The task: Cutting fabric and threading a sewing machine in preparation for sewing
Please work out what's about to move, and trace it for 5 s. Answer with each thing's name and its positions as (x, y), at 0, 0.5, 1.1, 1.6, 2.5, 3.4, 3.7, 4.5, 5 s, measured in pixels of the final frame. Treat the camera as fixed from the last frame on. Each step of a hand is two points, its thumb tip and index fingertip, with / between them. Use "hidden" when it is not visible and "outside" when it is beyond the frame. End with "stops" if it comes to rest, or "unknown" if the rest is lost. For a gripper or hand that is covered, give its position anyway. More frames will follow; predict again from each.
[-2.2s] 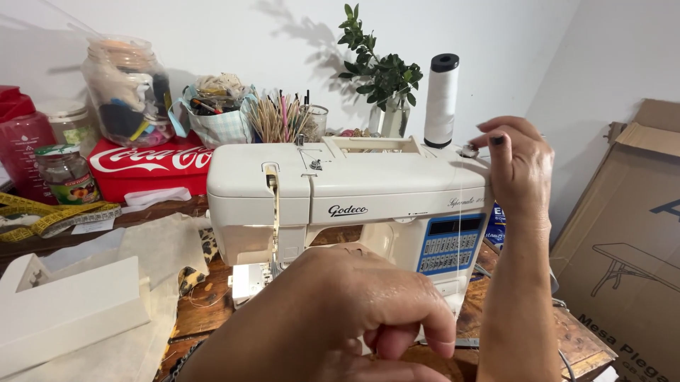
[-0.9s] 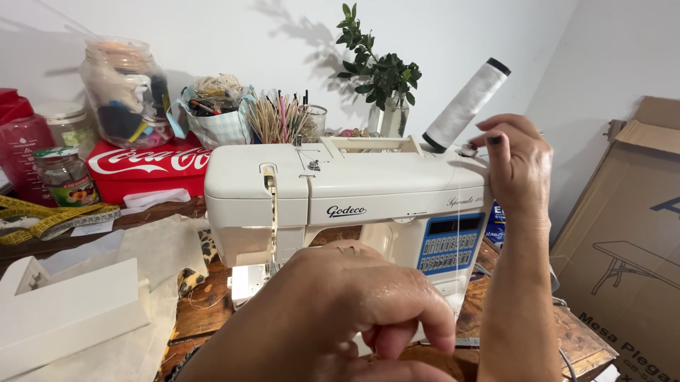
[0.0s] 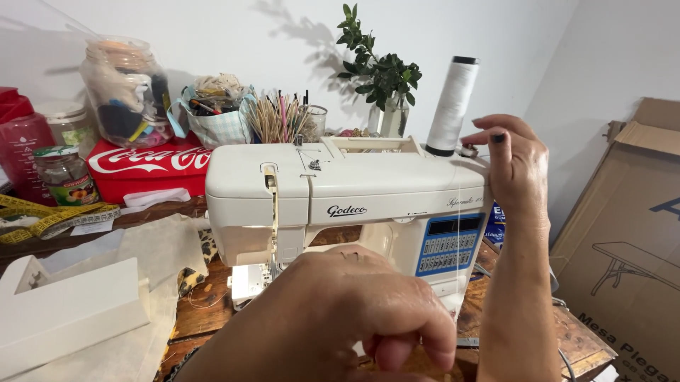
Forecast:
white thread spool with black ends: (453, 106) (448, 105) (443, 103) (447, 103) (448, 103) (451, 105) (447, 102) (441, 102) (438, 102)
left hand: (447, 372)/(426, 375) (453, 376)/(426, 375) outside/(434, 361) (451, 381)/(426, 339) (448, 381)/(432, 353) (452, 378)/(437, 356) outside/(427, 364) (447, 381)/(432, 375) (436, 377)/(435, 345)

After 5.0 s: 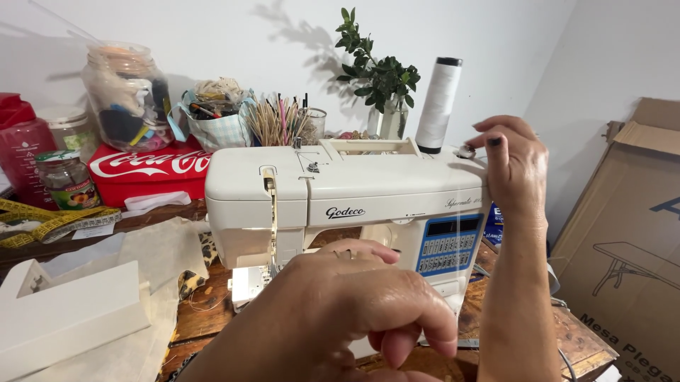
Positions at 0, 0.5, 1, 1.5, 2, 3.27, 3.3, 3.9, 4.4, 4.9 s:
white thread spool with black ends: (439, 105) (448, 109) (441, 107) (438, 107) (446, 107) (448, 109) (445, 108) (452, 111) (441, 106) (443, 107)
white thread strand: (458, 249) (454, 244) (440, 244) (443, 255) (437, 250) (444, 256) (445, 256) (447, 254) (458, 259) (451, 259)
left hand: (441, 376)/(439, 345) (453, 380)/(439, 346) outside/(414, 375) outside (413, 359)/(410, 350) (382, 353)/outside (391, 356)/outside (437, 366)/(414, 373) (426, 367)/outside (415, 370)/outside

